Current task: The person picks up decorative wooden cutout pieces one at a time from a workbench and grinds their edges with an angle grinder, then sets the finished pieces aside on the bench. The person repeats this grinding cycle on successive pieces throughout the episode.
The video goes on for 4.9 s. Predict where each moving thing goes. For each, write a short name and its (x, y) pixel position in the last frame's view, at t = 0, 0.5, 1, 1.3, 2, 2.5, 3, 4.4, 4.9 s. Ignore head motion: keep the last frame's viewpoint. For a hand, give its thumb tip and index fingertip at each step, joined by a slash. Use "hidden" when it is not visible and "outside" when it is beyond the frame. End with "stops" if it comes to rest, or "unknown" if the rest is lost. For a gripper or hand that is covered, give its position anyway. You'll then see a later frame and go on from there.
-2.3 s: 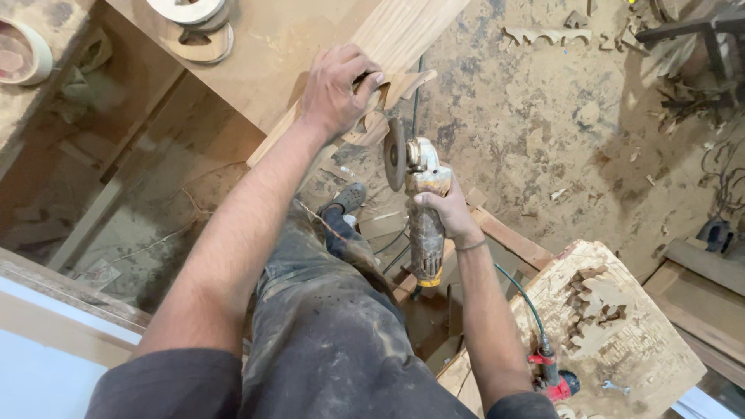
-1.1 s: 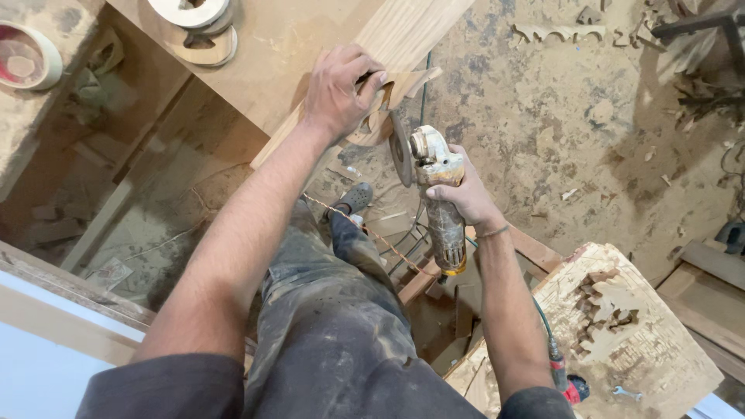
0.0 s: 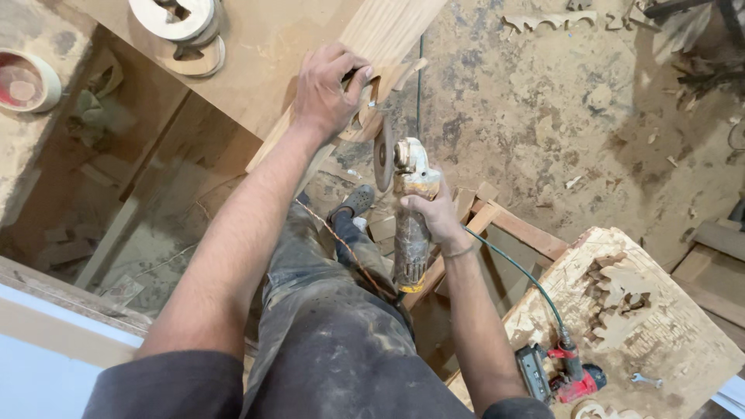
angle grinder: (412, 212) (417, 210) (426, 202) (410, 226) (449, 206) (453, 177) (454, 164) (438, 233) (431, 203)
left hand: (367, 69)/(363, 73) (361, 70)/(361, 72) (363, 69)/(362, 72) (361, 70)/(362, 70) (375, 68)/(362, 71) (375, 72)/(362, 73) (378, 68)/(361, 75) (347, 85)/(341, 66) (369, 75)/(374, 47)
right hand: (403, 201)/(414, 168) (409, 198)/(416, 172) (417, 194)/(426, 158) (404, 216)/(414, 186) (436, 202)/(437, 159) (440, 178)/(434, 133) (442, 166)/(431, 121) (435, 221)/(442, 196) (422, 193)/(431, 155)

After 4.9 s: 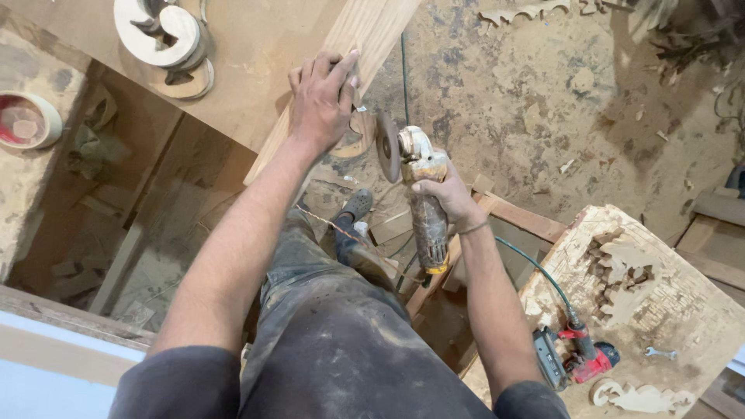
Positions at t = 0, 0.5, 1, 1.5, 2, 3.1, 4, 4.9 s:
angle grinder: (425, 198) (426, 201) (413, 204) (407, 227) (434, 181) (411, 198) (426, 195) (415, 217)
brown wooden scroll cutout: (352, 114) (351, 115) (349, 113) (350, 111) (348, 112) (348, 111) (340, 115) (334, 109)
left hand: (352, 81)/(354, 55) (353, 80)/(356, 52) (351, 81)/(353, 54) (352, 80)/(353, 51) (351, 79)/(352, 53) (349, 76)/(348, 51) (343, 77)/(337, 52) (333, 73)/(316, 52)
right hand: (415, 189)/(420, 152) (416, 196)/(422, 154) (406, 197)/(414, 166) (398, 213)/(404, 185) (420, 174)/(418, 136) (403, 189)/(410, 157) (415, 183)/(417, 149) (409, 205)/(411, 178)

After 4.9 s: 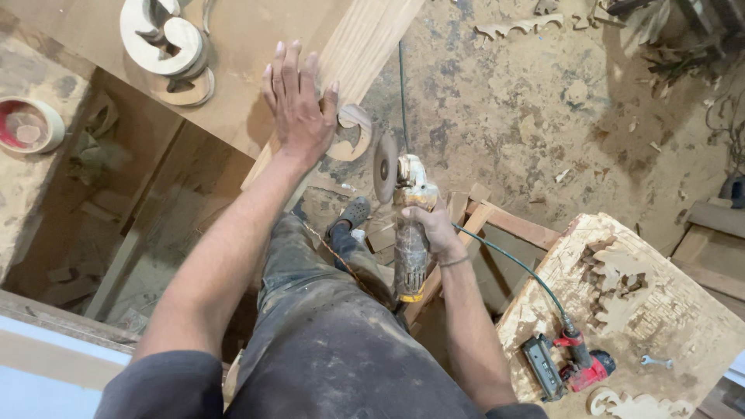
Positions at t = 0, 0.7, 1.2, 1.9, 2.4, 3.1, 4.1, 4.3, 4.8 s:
angle grinder: (411, 225) (421, 201) (406, 223) (419, 199) (396, 227) (413, 199) (411, 207) (411, 197) (392, 218)
left hand: (331, 84)/(315, 63) (338, 95)/(329, 97) (339, 94)/(323, 96) (349, 98)/(334, 107) (346, 96)/(330, 108) (349, 93)/(330, 106) (346, 89)/(327, 93) stops
right hand: (404, 213)/(407, 187) (410, 191)/(415, 154) (400, 210)/(404, 182) (409, 190)/(415, 154) (389, 216)/(402, 183) (404, 186)/(412, 157) (405, 197)/(411, 172) (401, 184)/(409, 158) (388, 203)/(398, 177)

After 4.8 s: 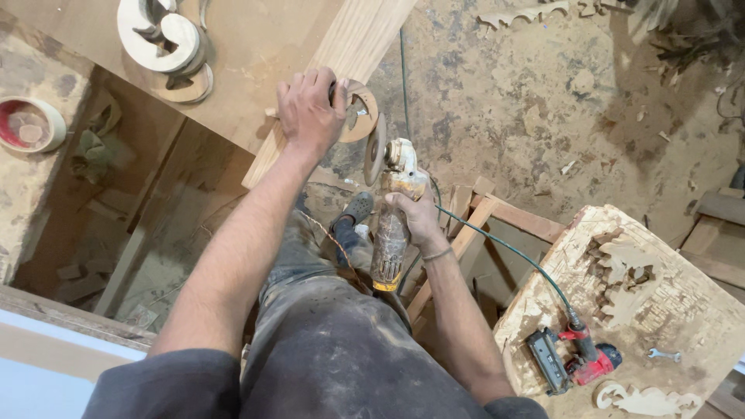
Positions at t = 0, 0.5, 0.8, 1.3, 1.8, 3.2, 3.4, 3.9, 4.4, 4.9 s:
angle grinder: (395, 212) (408, 200) (401, 206) (413, 204) (411, 199) (435, 172) (423, 187) (397, 217) (412, 183) (392, 212)
left hand: (343, 82)/(332, 87) (341, 82)/(333, 86) (340, 78)/(333, 83) (342, 81)/(328, 84) (340, 79)/(339, 77) (347, 89)/(342, 79) (347, 88)/(343, 82) (344, 88)/(340, 79) (343, 80)/(339, 74) (341, 69)/(335, 63)
right hand: (390, 197)/(400, 171) (400, 186)/(410, 162) (395, 190)/(406, 167) (407, 191)/(415, 168) (402, 184)/(413, 156) (422, 163)/(424, 123) (412, 176)/(419, 138) (391, 205)/(397, 180) (404, 169)/(412, 141) (386, 198)/(393, 178)

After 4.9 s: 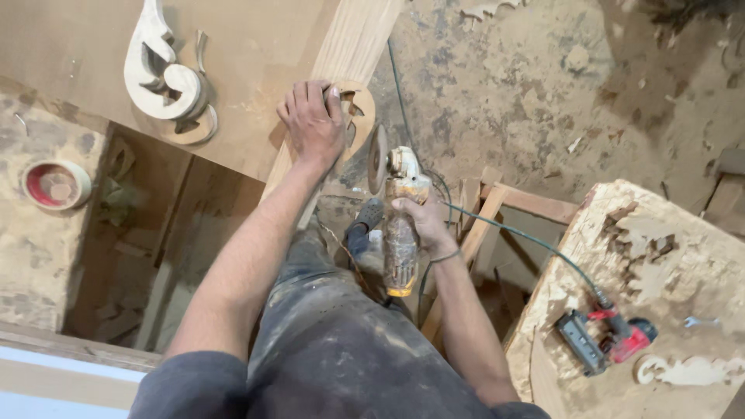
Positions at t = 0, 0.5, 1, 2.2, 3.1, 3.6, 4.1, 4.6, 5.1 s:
angle grinder: (402, 218) (407, 198) (383, 239) (386, 230) (385, 230) (392, 254) (386, 218) (393, 256) (389, 250)
left hand: (334, 89)/(327, 84) (354, 91)/(351, 83) (349, 86)/(343, 77) (349, 90)/(352, 73) (353, 81)/(348, 68) (349, 79)/(344, 66) stops
right hand: (394, 205)/(398, 184) (398, 185)/(405, 161) (375, 225)/(381, 202) (378, 219)/(384, 197) (380, 218)/(383, 199) (381, 247)/(392, 210) (379, 209)/(385, 187) (383, 248)/(394, 208) (379, 240)/(391, 206)

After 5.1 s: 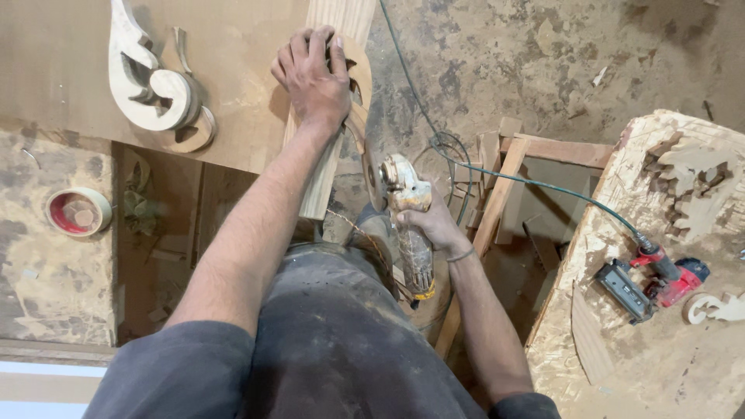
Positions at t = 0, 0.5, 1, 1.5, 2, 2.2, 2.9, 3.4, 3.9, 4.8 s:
angle grinder: (411, 225) (426, 224) (412, 215) (402, 214) (398, 216) (402, 210) (421, 215) (406, 180) (399, 179) (395, 175)
brown wooden scroll cutout: (348, 90) (334, 83) (338, 88) (338, 90) (338, 85) (337, 84) (337, 102) (354, 105) (355, 105) (359, 101)
left hand: (337, 44)/(329, 31) (319, 45)/(288, 31) (336, 62)/(307, 36) (336, 60)/(307, 38) (334, 55)/(304, 33) (334, 55)/(304, 34) (346, 105)/(322, 80) (352, 93)/(354, 82) stops
right hand: (399, 217)/(407, 179) (417, 213)/(423, 182) (402, 203)/(411, 176) (396, 203)/(411, 171) (391, 200)/(403, 175) (397, 198)/(403, 172) (417, 197)/(423, 176) (406, 162)/(409, 147) (397, 163)/(400, 150) (395, 157)/(401, 140)

